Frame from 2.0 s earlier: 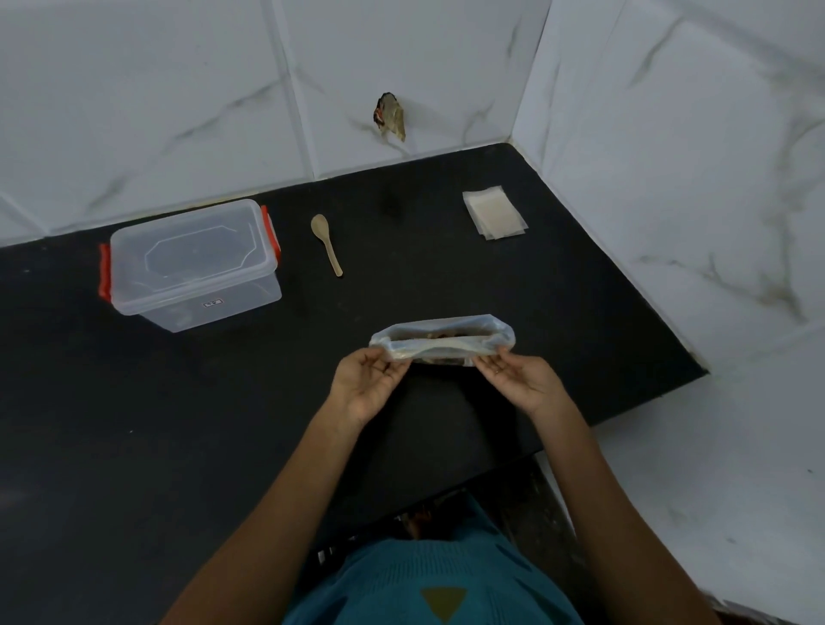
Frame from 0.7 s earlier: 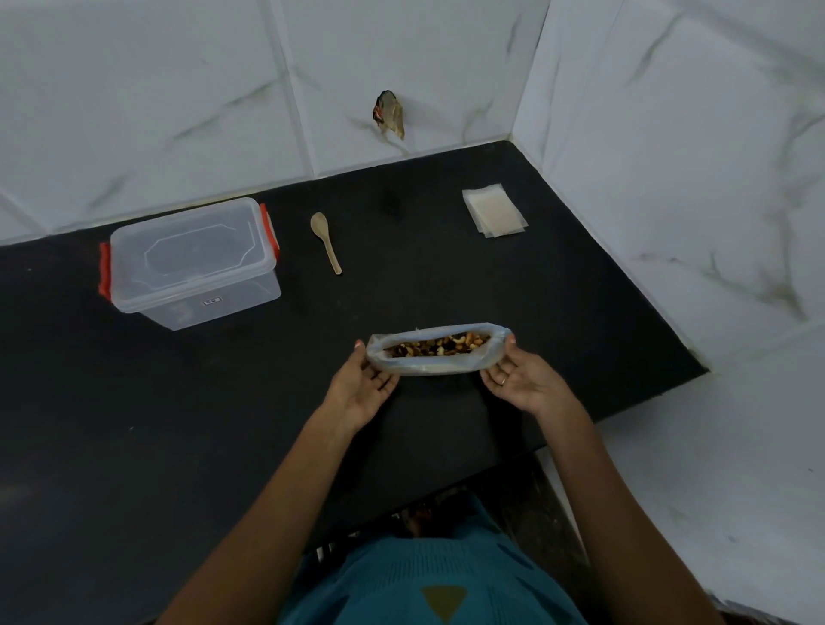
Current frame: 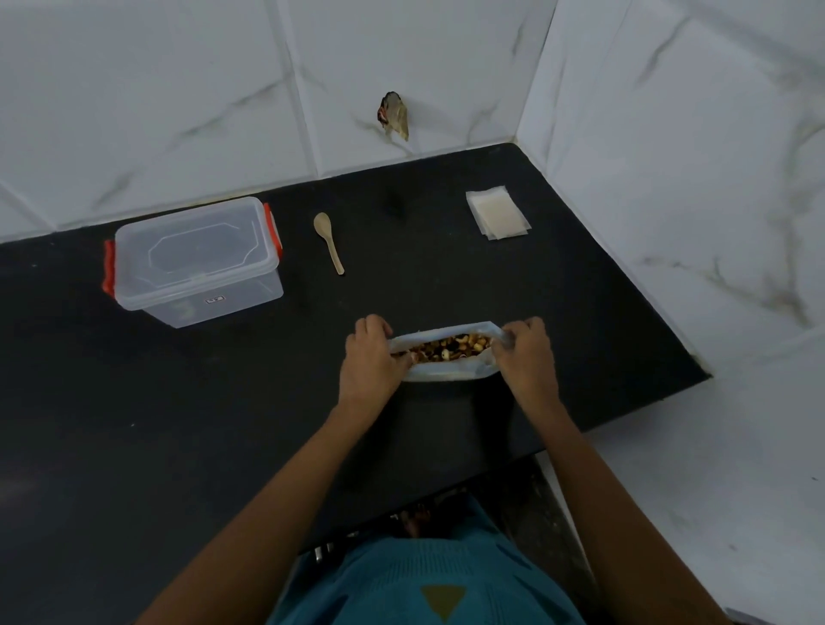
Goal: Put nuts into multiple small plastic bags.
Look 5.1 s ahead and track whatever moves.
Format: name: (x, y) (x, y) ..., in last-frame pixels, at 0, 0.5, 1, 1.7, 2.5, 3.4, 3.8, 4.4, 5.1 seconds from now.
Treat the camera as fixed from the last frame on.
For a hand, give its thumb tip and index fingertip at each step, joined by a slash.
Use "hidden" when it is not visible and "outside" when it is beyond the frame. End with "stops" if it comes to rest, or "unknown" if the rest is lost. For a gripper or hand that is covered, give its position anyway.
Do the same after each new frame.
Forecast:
left hand: (408, 347)/(389, 325) (396, 340)/(398, 306) (416, 352)/(405, 310) (401, 332)/(404, 326) (388, 308)/(385, 294) (374, 347)/(376, 348) (381, 347)/(388, 339) (396, 346)/(388, 339) (395, 358)/(394, 345)
right hand: (496, 340)/(501, 324) (492, 348)/(483, 317) (493, 336)/(488, 321) (492, 336)/(497, 320) (492, 323)/(497, 310) (492, 344)/(502, 354) (499, 353)/(498, 346) (500, 338)/(499, 340) (495, 348)/(498, 341)

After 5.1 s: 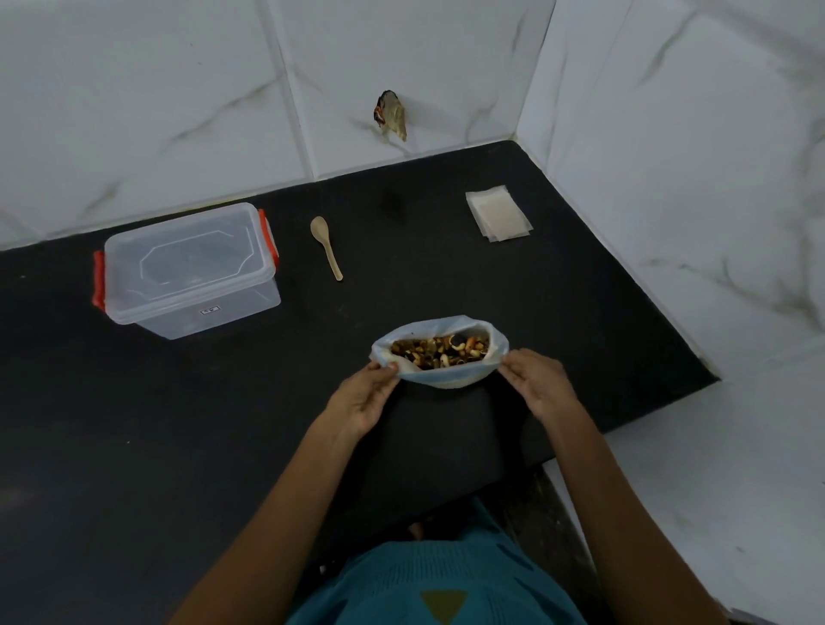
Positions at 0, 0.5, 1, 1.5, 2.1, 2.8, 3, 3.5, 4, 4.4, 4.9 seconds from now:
white plastic bag of mixed nuts: (440, 352) (440, 355) (445, 348) (447, 352) (446, 368) (450, 361) (448, 360) (453, 359) (458, 360) stops
left hand: (397, 368)/(396, 353) (414, 373)/(413, 374) (405, 359)/(417, 354) (443, 374)/(438, 364) (430, 396)/(427, 383) (386, 342)/(384, 334) (391, 342)/(390, 332) (400, 334)/(399, 321) (418, 340)/(416, 323) (415, 324)/(423, 321) (404, 357)/(388, 333)
right hand: (499, 356)/(502, 347) (485, 372)/(483, 369) (486, 372)/(483, 359) (483, 371)/(486, 366) (489, 391)/(491, 386) (515, 352)/(507, 364) (501, 346)/(508, 325) (509, 338)/(497, 331) (501, 345)/(497, 335) (508, 341)/(503, 340) (520, 359)/(519, 352)

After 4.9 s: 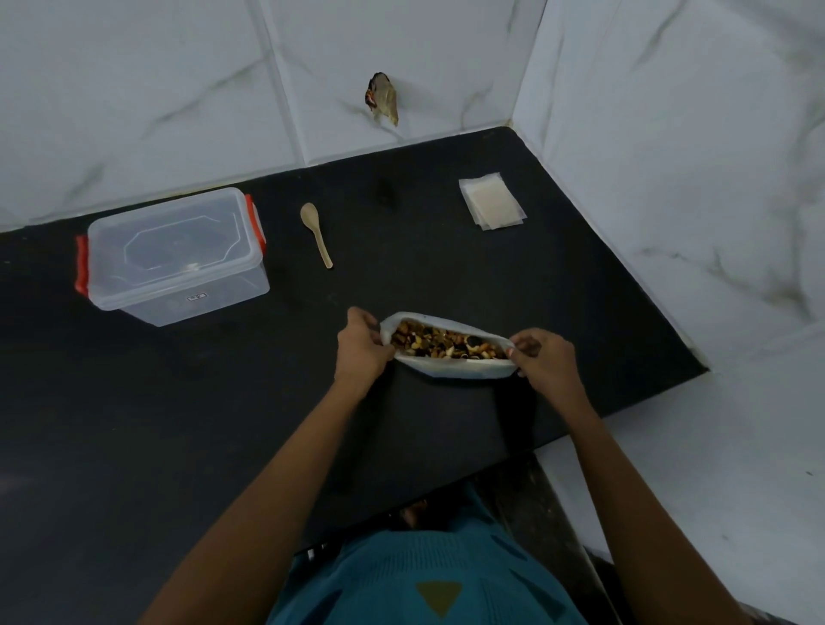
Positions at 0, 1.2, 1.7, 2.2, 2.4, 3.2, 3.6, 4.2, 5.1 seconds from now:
white plastic bag of mixed nuts: (449, 347) (449, 333) (449, 328) stops
small clear zip bag: hidden hidden hidden hidden hidden (487, 200) (492, 190) (464, 251) (376, 342)
left hand: (392, 345)/(376, 321) (429, 336)/(413, 314) (426, 328)/(415, 313) (429, 229)/(438, 229) (448, 196)/(457, 198) (473, 194)/(458, 180) (478, 178)/(468, 180) (442, 238)/(443, 236) (365, 321)/(364, 324)
right hand: (510, 348)/(509, 342) (481, 327)/(483, 317) (476, 316)/(484, 306) (489, 223)/(483, 228) (497, 189)/(497, 190) (497, 192)/(503, 185) (501, 174)/(505, 172) (471, 230)/(470, 222) (362, 338)/(368, 338)

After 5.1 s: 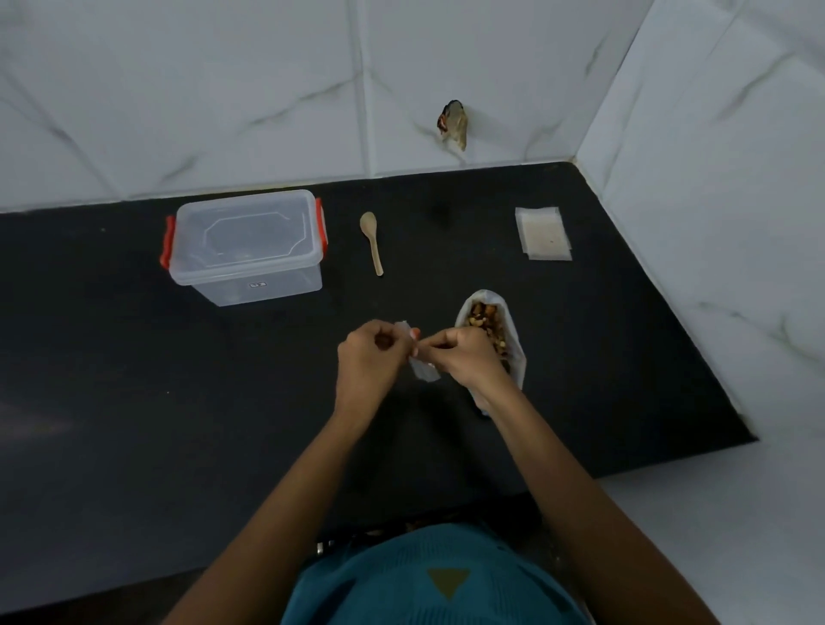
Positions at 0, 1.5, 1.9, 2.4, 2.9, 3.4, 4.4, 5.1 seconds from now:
small clear zip bag: (419, 353) (398, 333) (401, 332) (398, 333) (398, 341) (389, 336) (367, 315) (358, 299)
left hand: (413, 332)/(411, 334) (384, 329)/(385, 312) (424, 375)/(402, 290) (379, 348)/(386, 295) (423, 374)/(404, 291) (423, 363)/(391, 288) (390, 331)/(368, 290) (384, 311)/(365, 270)
right hand: (407, 347)/(412, 349) (414, 325)/(409, 315) (408, 332)/(397, 331) (410, 344)/(410, 311) (400, 339)/(398, 318) (396, 325)/(396, 303) (383, 261)/(387, 264) (377, 246)/(384, 251)

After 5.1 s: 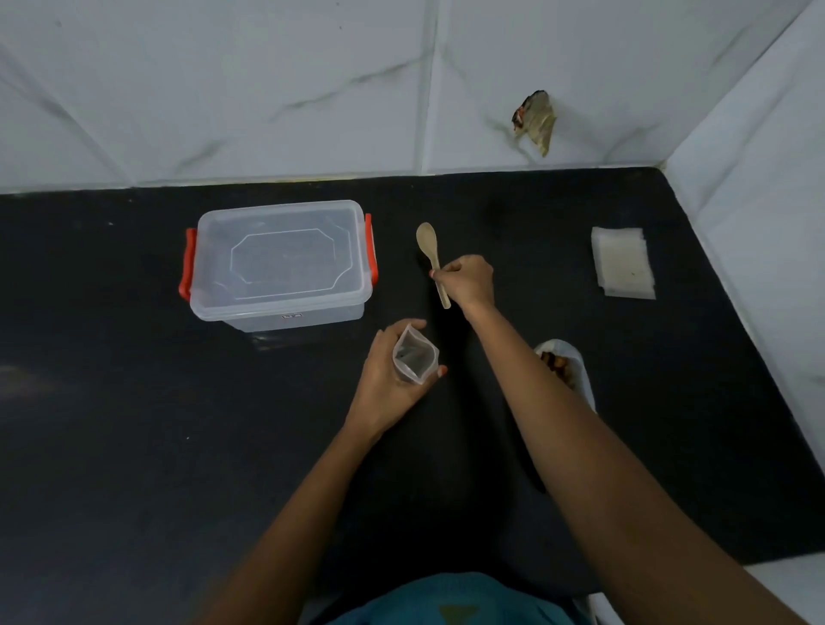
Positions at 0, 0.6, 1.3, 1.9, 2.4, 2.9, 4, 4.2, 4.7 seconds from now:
small clear zip bag: (415, 354) (472, 413) (520, 437) (523, 439) (526, 441) (523, 439) (525, 440) (523, 439) (526, 429)
small beige spoon: (434, 262) (539, 340) (622, 458) (615, 459) (603, 464) (618, 484) (607, 475) (606, 472) (615, 461)
left hand: (445, 370)/(428, 320) (497, 432)/(486, 388) (544, 459)/(537, 409) (544, 465)/(538, 418) (548, 467)/(542, 419) (546, 465)/(538, 417) (547, 468)/(544, 421) (544, 469)/(537, 411) (547, 453)/(543, 408)
right hand: (431, 269)/(437, 275) (551, 353)/(552, 352) (635, 463)/(629, 460) (637, 465)/(633, 462) (614, 465)/(613, 463) (632, 483)/(629, 481) (628, 486)/(628, 496) (629, 486)/(626, 492) (645, 476)/(643, 485)

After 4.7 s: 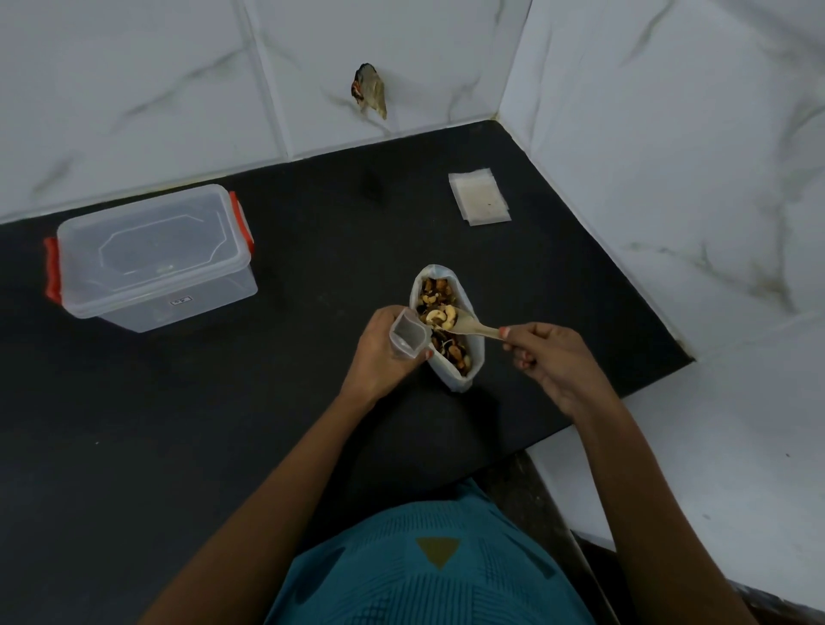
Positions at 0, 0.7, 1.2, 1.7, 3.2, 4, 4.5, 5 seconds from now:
small beige spoon: (472, 327) (434, 332) (437, 323) (441, 327) (476, 347) (482, 346) (469, 325) (474, 325)
right hand: (498, 334)/(497, 340) (441, 336)/(446, 338) (446, 330)/(447, 335) (449, 330)/(454, 336) (485, 350)/(485, 350) (500, 347)/(496, 346) (471, 332)/(472, 335) (481, 327)/(479, 330)

